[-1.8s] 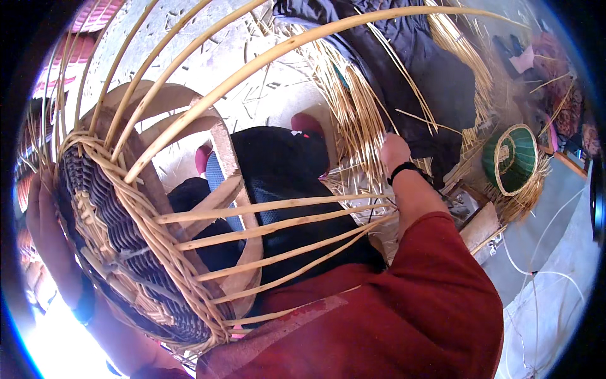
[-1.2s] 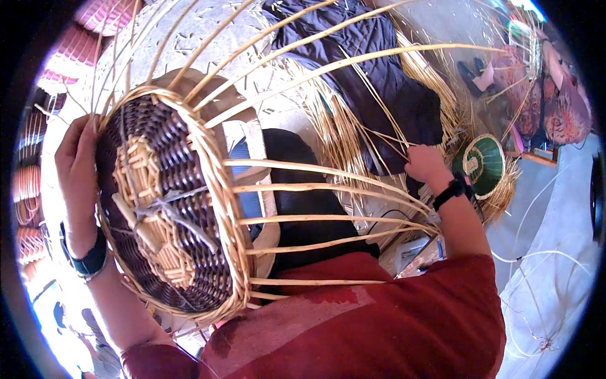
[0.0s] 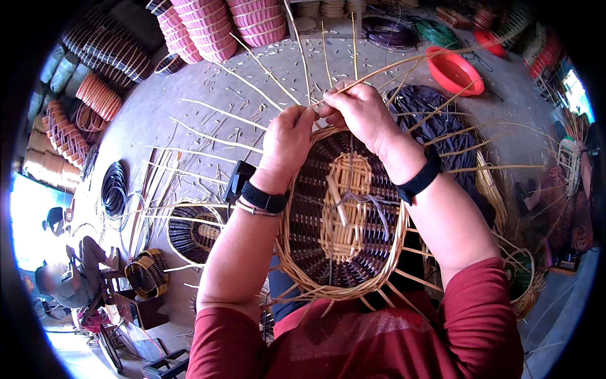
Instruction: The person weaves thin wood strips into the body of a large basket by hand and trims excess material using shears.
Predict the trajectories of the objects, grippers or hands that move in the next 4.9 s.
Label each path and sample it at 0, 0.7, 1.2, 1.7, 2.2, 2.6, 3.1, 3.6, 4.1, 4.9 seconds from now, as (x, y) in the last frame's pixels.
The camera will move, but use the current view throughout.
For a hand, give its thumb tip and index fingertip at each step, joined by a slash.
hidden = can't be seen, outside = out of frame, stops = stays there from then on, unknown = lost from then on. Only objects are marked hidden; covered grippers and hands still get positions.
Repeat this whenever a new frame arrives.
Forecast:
bunch of thin willow strips: (388, 68) (375, 66) (351, 68) (355, 64) (352, 76) (362, 90) (353, 74) (364, 73) (338, 118) (396, 91)
left hand: (318, 120)/(318, 128) (313, 116)/(320, 126) (313, 119)/(317, 127) (321, 117)/(310, 121) (320, 141)/(316, 133) (327, 144)/(330, 139) (331, 142)/(332, 141) (331, 137)/(331, 135) (337, 136)/(336, 130) (343, 143)/(342, 133)
right hand: (332, 99)/(330, 109) (331, 130)/(331, 129) (323, 144)/(326, 139) (327, 115)/(328, 118) (348, 118)/(332, 109) (364, 124)/(352, 122) (332, 108)/(341, 107) (349, 97)/(352, 108) (341, 117)/(344, 110) (384, 102)/(380, 106)

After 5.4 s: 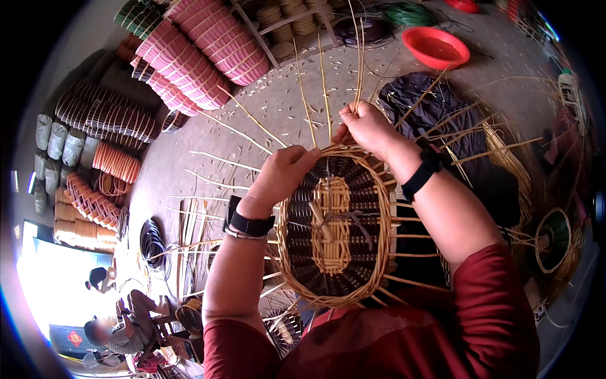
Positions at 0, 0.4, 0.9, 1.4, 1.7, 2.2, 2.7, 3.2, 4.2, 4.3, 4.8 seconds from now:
bunch of thin willow strips: (358, 95) (357, 96) (356, 97) (362, 95) (351, 90) (356, 127) (365, 134) (382, 150) (393, 78) (372, 136) (388, 141)
left hand: (320, 160)/(315, 177) (213, 153)/(228, 151) (331, 167)/(323, 151) (328, 159)/(327, 156) (332, 149)/(328, 142) (338, 156)/(333, 144) (358, 164)/(342, 147) (357, 160)/(344, 141) (358, 165)/(350, 152) (359, 164)/(350, 148) (369, 168)/(352, 148)
right hand: (349, 115)/(347, 125) (348, 118)/(348, 123) (345, 115)/(346, 125) (354, 133)/(368, 145) (346, 100)/(351, 107) (344, 109)/(345, 112) (357, 117)/(349, 96) (388, 164)/(386, 153) (365, 134)/(372, 130) (374, 132)/(389, 124) (365, 135)/(375, 120)

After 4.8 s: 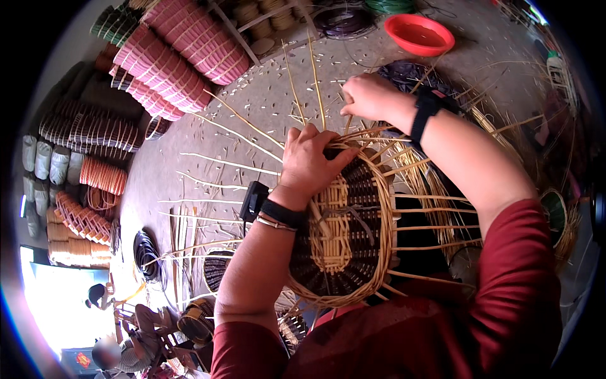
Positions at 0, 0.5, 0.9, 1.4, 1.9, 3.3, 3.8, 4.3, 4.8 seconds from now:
bunch of thin willow strips: (377, 130) (387, 129) (397, 156) (367, 132) (405, 144) (441, 195) (443, 173) (441, 177) (436, 179)
left hand: (360, 159)/(341, 140) (365, 164)/(345, 139) (370, 163)/(354, 135) (370, 164)/(355, 130) (384, 173)/(365, 140) (392, 178)/(384, 145) (398, 187)/(392, 141) (403, 193)/(390, 148) (402, 196)/(389, 154)
right hand: (353, 125)/(362, 110) (378, 123)/(373, 126) (392, 153)/(402, 155) (396, 129)/(408, 126) (384, 124)/(394, 112) (407, 171)/(416, 177) (425, 128)/(444, 116) (417, 157)/(422, 154) (423, 154)/(418, 149)

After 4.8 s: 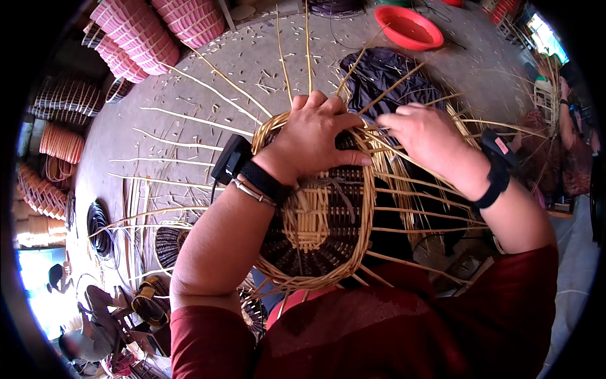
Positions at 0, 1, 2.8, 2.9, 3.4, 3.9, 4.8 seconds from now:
oval wicker basket with long spokes: (308, 202) (295, 192) hidden hidden (122, 22) (130, 65) (111, 79)
bunch of thin willow strips: (412, 163) (381, 216) hidden hidden hidden hidden hidden
left hand: (375, 175)/(365, 131) (299, 116)/(308, 88) unknown
right hand: (401, 136)/(396, 130) (371, 163)/(363, 154) (420, 168)/(410, 155) (369, 187)/(345, 165) (323, 113)/(326, 74) (369, 204)/(371, 161) (351, 170)/(356, 121)

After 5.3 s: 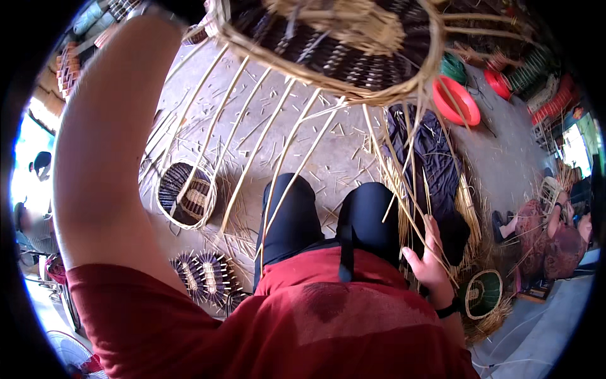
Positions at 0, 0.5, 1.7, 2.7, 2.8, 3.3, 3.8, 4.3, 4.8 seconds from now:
oval wicker basket with long spokes: (331, 33) (301, 33) (346, 170) (341, 188) (342, 189) (342, 189) (341, 188) (343, 187) (338, 186)
left hand: outside outside (339, 128)/(326, 122) (317, 122)/(314, 122) (322, 123)/(317, 124) (323, 126)/(318, 126) (338, 146)/(330, 133) (339, 138)/(331, 127) (338, 138)/(330, 130)
right hand: (413, 254)/(433, 221) (387, 218)/(383, 217) (409, 160)/(404, 157) (346, 115)/(349, 116) (345, 106)/(347, 118) (345, 94)/(348, 110) (330, 104)/(340, 87) (375, 113)/(374, 108) (375, 130)/(375, 135)

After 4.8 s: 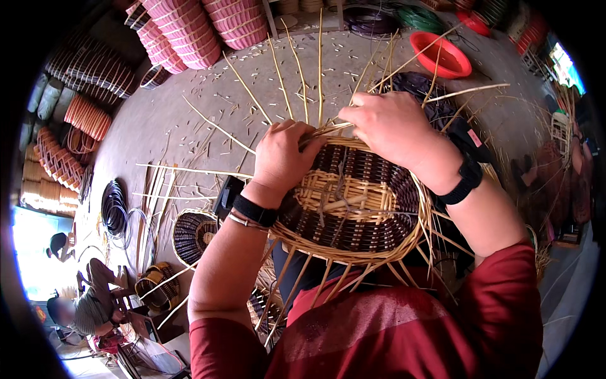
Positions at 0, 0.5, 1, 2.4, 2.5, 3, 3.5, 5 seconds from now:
oval wicker basket with long spokes: (346, 197) (348, 198) (347, 198) (349, 199) (351, 199) (350, 200) (347, 198) (340, 218)
left hand: (329, 147)/(318, 139) (327, 146)/(318, 141) (320, 137)/(315, 137) (324, 143)/(318, 130) (333, 146)/(323, 131) (339, 154)/(327, 139) (333, 156)/(321, 137) (319, 155)/(317, 156)
right hand: (366, 127)/(367, 132) (341, 127)/(345, 122) (336, 115)/(352, 118) (318, 105)/(330, 101) (315, 107)/(325, 100) (358, 105)/(366, 87) (338, 136)/(334, 133) (348, 151)/(334, 153)

